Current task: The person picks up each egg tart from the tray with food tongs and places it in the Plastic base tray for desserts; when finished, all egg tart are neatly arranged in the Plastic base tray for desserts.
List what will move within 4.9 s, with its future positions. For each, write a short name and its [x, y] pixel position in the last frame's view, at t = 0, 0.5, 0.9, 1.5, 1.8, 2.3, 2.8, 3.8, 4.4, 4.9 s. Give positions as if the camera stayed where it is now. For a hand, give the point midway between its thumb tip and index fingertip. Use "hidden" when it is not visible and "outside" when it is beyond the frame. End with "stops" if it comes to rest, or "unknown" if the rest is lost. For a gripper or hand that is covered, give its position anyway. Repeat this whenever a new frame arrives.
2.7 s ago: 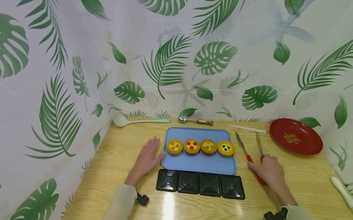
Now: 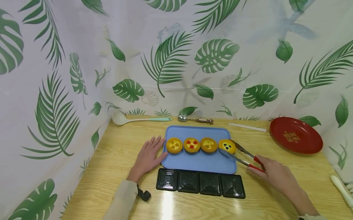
metal tongs with red handles: [252, 161] [257, 159] [252, 160] [248, 169] [241, 176] [213, 181] [196, 182] [198, 180] [213, 168] [225, 160]
egg tart with blueberries: [227, 147] [231, 143] [225, 145] [219, 154] [211, 161] [184, 172] [168, 177] stops
right hand: [250, 161] [254, 159] [250, 160] [246, 168] [239, 173] [215, 177] [200, 178] [201, 176] [215, 167] [226, 160]

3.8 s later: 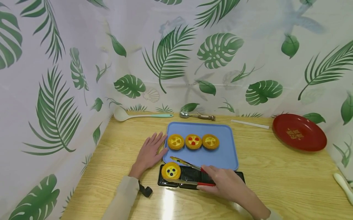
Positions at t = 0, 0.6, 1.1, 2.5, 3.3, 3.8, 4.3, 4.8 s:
metal tongs with red handles: [200, 177] [214, 165] [227, 157] [234, 155] [237, 157] [239, 158] [234, 165] [229, 176]
egg tart with yellow fruit: [211, 142] [211, 142] [211, 142] [211, 142] [214, 143] [214, 143] [206, 150] [199, 162]
right hand: [202, 173] [217, 164] [228, 157] [234, 157] [236, 154] [238, 157] [233, 164] [228, 173]

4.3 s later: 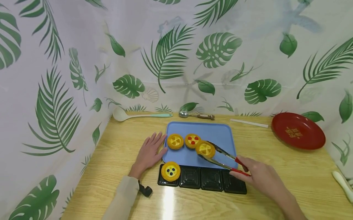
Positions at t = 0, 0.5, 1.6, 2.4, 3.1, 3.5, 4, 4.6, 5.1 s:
metal tongs with red handles: [234, 164] [228, 175] [220, 184] [230, 160] [220, 151] [216, 150] [217, 151] [228, 156] [239, 166]
egg tart with yellow fruit: [205, 150] [198, 161] [190, 175] stops
egg tart with red berries: [192, 141] [192, 141] [192, 141] [192, 141] [192, 141] [192, 141] [194, 142] [203, 145] [210, 151]
right hand: [233, 163] [228, 172] [221, 179] [231, 161] [223, 153] [219, 152] [220, 152] [229, 157] [237, 164]

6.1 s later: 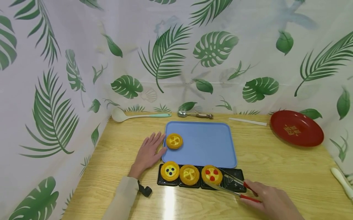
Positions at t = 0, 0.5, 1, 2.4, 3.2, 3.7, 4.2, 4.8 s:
metal tongs with red handles: [242, 190] [242, 190] [243, 181] [200, 145] [207, 143] [237, 155] [262, 184] [269, 198]
egg tart with yellow fruit: [174, 141] [174, 141] [174, 141] [174, 141] [183, 138] [209, 142] [229, 164] [236, 177]
right hand: [241, 185] [242, 185] [242, 179] [205, 148] [210, 146] [235, 153] [260, 181] [268, 191]

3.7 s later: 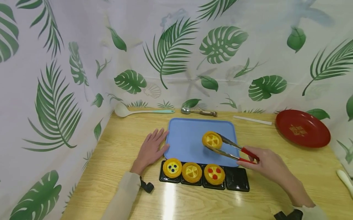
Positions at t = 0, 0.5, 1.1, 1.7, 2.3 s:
metal tongs with red handles: [240, 154] [266, 184] [272, 199] [272, 192] [269, 159]
egg tart with yellow fruit: [212, 141] [233, 163] [239, 176] stops
right hand: [239, 153] [263, 182] [271, 191] [269, 187] [265, 163]

